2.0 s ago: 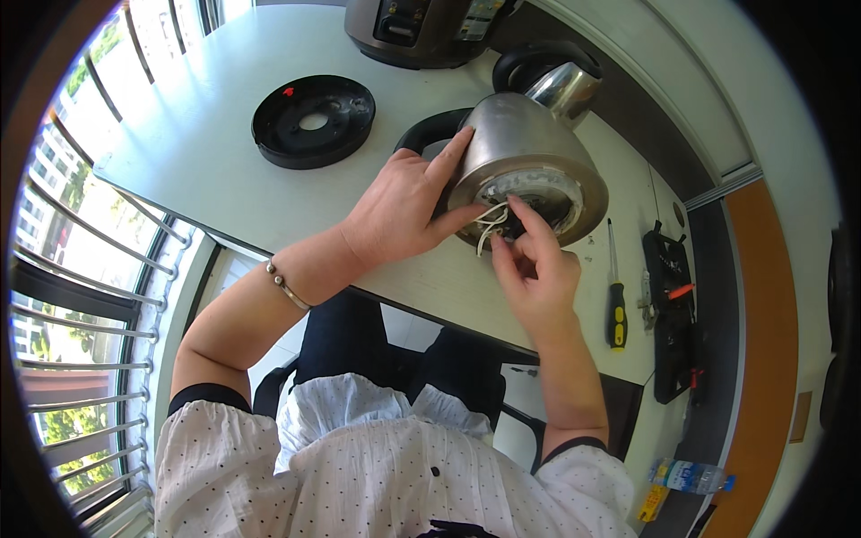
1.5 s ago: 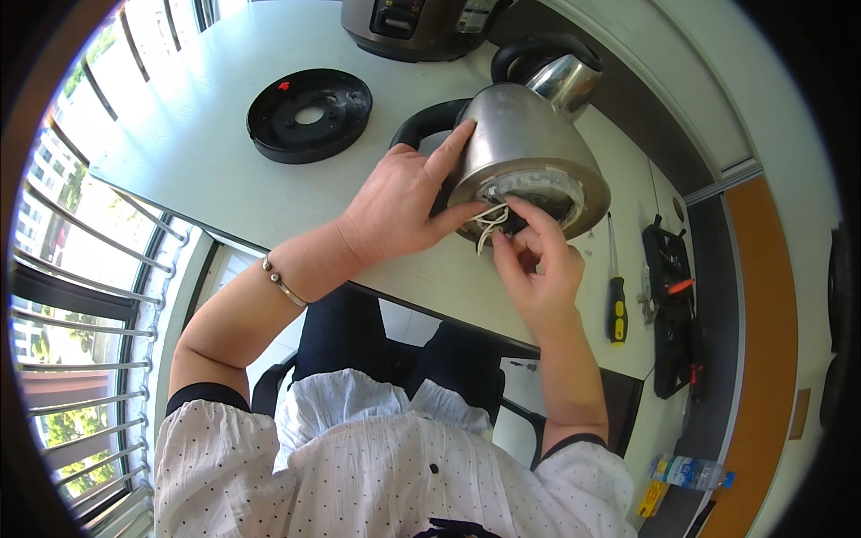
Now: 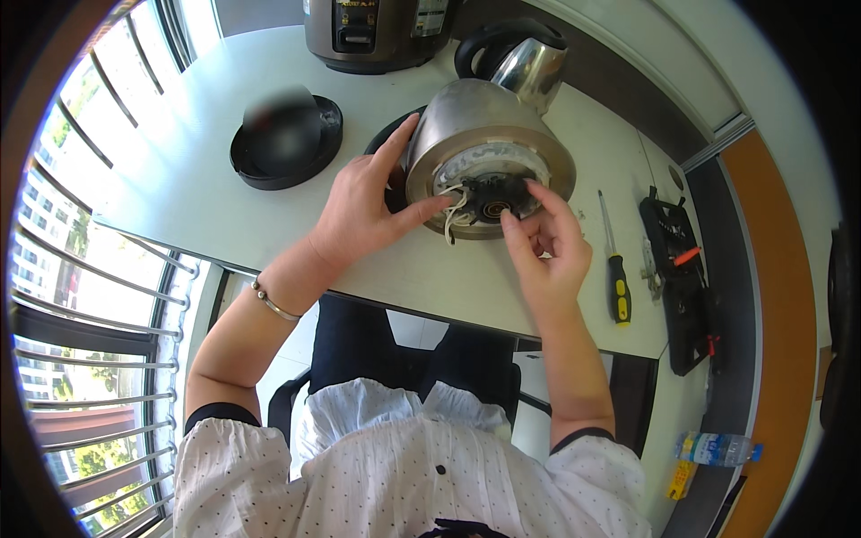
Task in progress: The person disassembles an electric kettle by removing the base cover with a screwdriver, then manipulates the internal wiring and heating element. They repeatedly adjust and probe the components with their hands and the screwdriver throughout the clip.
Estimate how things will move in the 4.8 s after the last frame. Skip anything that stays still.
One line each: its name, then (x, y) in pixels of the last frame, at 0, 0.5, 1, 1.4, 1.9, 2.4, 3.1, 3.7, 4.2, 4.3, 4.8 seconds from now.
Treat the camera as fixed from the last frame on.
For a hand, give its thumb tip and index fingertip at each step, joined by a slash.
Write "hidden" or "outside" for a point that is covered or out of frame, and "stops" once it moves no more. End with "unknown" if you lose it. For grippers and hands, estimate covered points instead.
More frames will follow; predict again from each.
stainless steel kettle with open underside: (487, 156) (487, 155) (486, 156) (488, 156) (494, 160) (494, 163) (493, 166) (492, 168) (501, 162) (503, 161) (510, 161)
left hand: (443, 207)/(411, 117) (430, 204)/(445, 187) (421, 194)/(431, 182) (418, 193)/(428, 181) (407, 178)/(417, 162) (397, 161)/(415, 126) (396, 163)/(414, 130) (402, 162)/(422, 132) (474, 223)/(513, 197) (473, 223)/(513, 198) (474, 214)/(505, 192)
right hand: (504, 221)/(527, 186) (494, 225)/(520, 187) (487, 233)/(510, 193) (506, 228)/(525, 200) (514, 216)/(529, 199) (509, 213)/(523, 204) (514, 215)/(519, 210) stops

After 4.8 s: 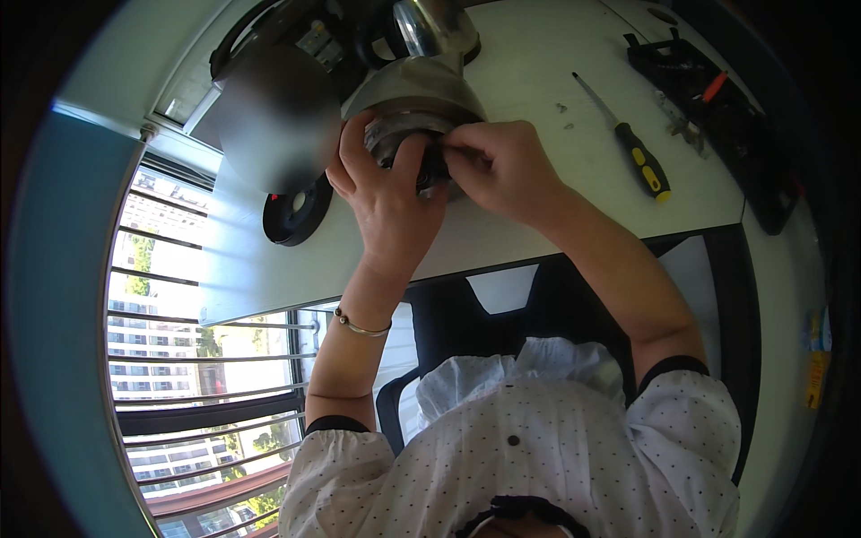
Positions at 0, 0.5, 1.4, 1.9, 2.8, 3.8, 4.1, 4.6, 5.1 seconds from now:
stainless steel kettle with open underside: (414, 118) (410, 121) (420, 121) (420, 124) (418, 126) (412, 111) (409, 99) (422, 94) (433, 92)
left hand: (429, 175)/(428, 144) (431, 176)/(426, 147) (417, 181)/(418, 150) (413, 183)/(415, 150) (419, 182)/(417, 152) (389, 148)/(356, 115) (390, 149)/(354, 111) (409, 163)/(356, 106) (408, 153)/(339, 90)
right hand: (451, 158)/(449, 151) (457, 125)/(447, 92) (451, 125)/(441, 95) (447, 127)/(435, 95) (453, 125)/(439, 95) (468, 59)/(457, 44) (463, 42)/(461, 32) (483, 38)/(479, 29) (494, 40)/(495, 33)

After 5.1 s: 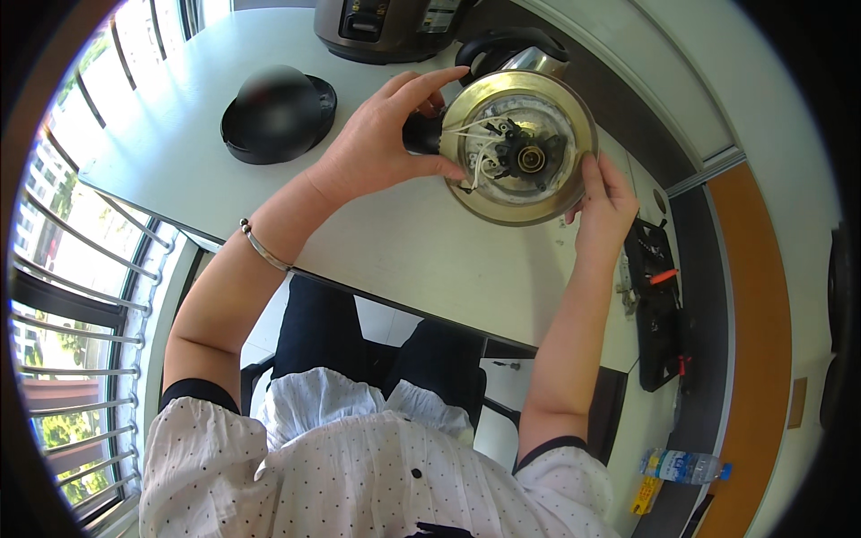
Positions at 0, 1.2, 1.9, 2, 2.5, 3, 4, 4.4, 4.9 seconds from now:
stainless steel kettle with open underside: (517, 147) (513, 154) (504, 136) (502, 137) (500, 136) (494, 135) (498, 146) (505, 153) (509, 154)
left hand: (457, 175)/(468, 73) (451, 200)/(451, 103) (435, 175)/(427, 95) (435, 175)/(426, 96) (425, 175)/(415, 94) (412, 172)/(401, 96) (421, 186)/(411, 104) (426, 190)/(422, 106) (431, 192)/(433, 107)
right hand: (587, 155)/(584, 147) (587, 162)/(587, 152) (567, 164)/(585, 144) (565, 166)/(584, 145) (555, 169)/(567, 151) (542, 174)/(554, 162) (544, 186)/(557, 176) (549, 186)/(561, 175) (554, 178)/(573, 167)

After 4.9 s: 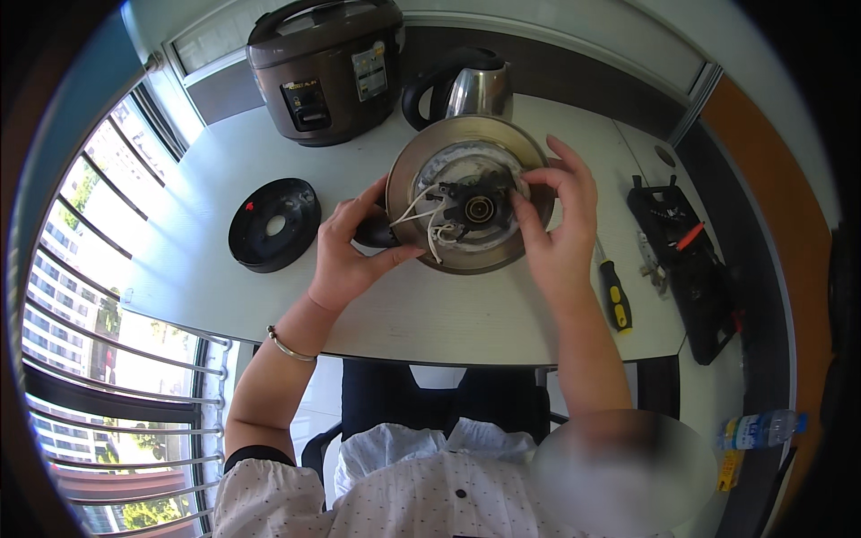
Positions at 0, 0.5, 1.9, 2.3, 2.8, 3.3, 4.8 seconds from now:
stainless steel kettle with open underside: (468, 194) (468, 194) (456, 177) (455, 176) (455, 174) (455, 176) (460, 184)
left hand: (416, 253)/(387, 177) (421, 255)/(391, 175) (421, 240)/(385, 164) (419, 238)/(384, 165) (415, 236)/(383, 164) (415, 237)/(383, 165) (429, 246)/(397, 169)
right hand: (520, 197)/(529, 182) (519, 193)/(533, 171) (492, 205)/(508, 180) (475, 235)/(471, 222) (464, 243)/(458, 217) (460, 248)/(447, 215) (479, 237)/(474, 223)

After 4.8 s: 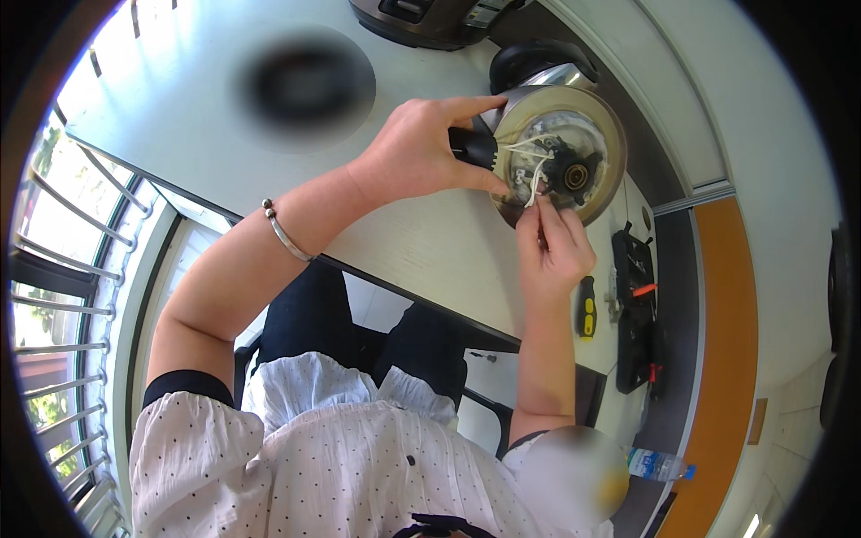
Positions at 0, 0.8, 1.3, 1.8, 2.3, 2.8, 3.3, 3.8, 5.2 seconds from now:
stainless steel kettle with open underside: (552, 156) (554, 165) (552, 172) (550, 162) (547, 166) (549, 175) (557, 153) (557, 162) (538, 162)
left hand: (497, 191)/(499, 105) (494, 199)/(503, 110) (490, 207)/(503, 115) (489, 205)/(499, 116) (484, 211)/(492, 109) (481, 231)/(492, 112) (492, 200)/(486, 96) (496, 212)/(490, 105) (509, 165)/(530, 152)
right hand: (531, 207)/(538, 194) (518, 219)/(532, 200) (503, 235)/(529, 206) (507, 232)/(544, 218) (513, 230)/(525, 229) (559, 217)/(581, 202) (565, 179)/(585, 159) (558, 192)/(584, 168) (584, 180)/(585, 173)

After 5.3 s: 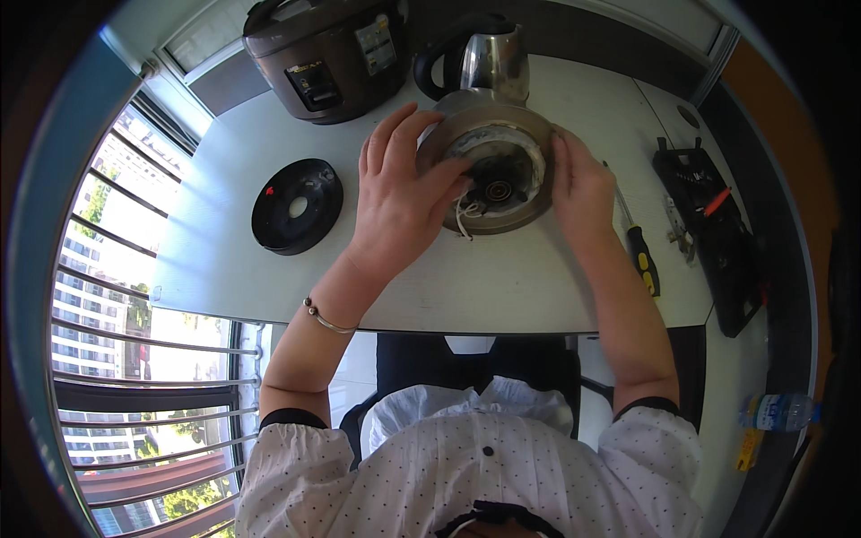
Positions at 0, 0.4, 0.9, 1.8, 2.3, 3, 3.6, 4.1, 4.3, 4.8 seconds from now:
left hand: (456, 182)/(460, 167) (459, 175)/(457, 167) (458, 184)/(453, 176) (459, 191)/(453, 177) (436, 175)/(427, 154) (445, 185)/(436, 151) (430, 178)/(442, 161) (423, 186)/(448, 171) (421, 191)/(450, 174) (433, 191)/(449, 171)

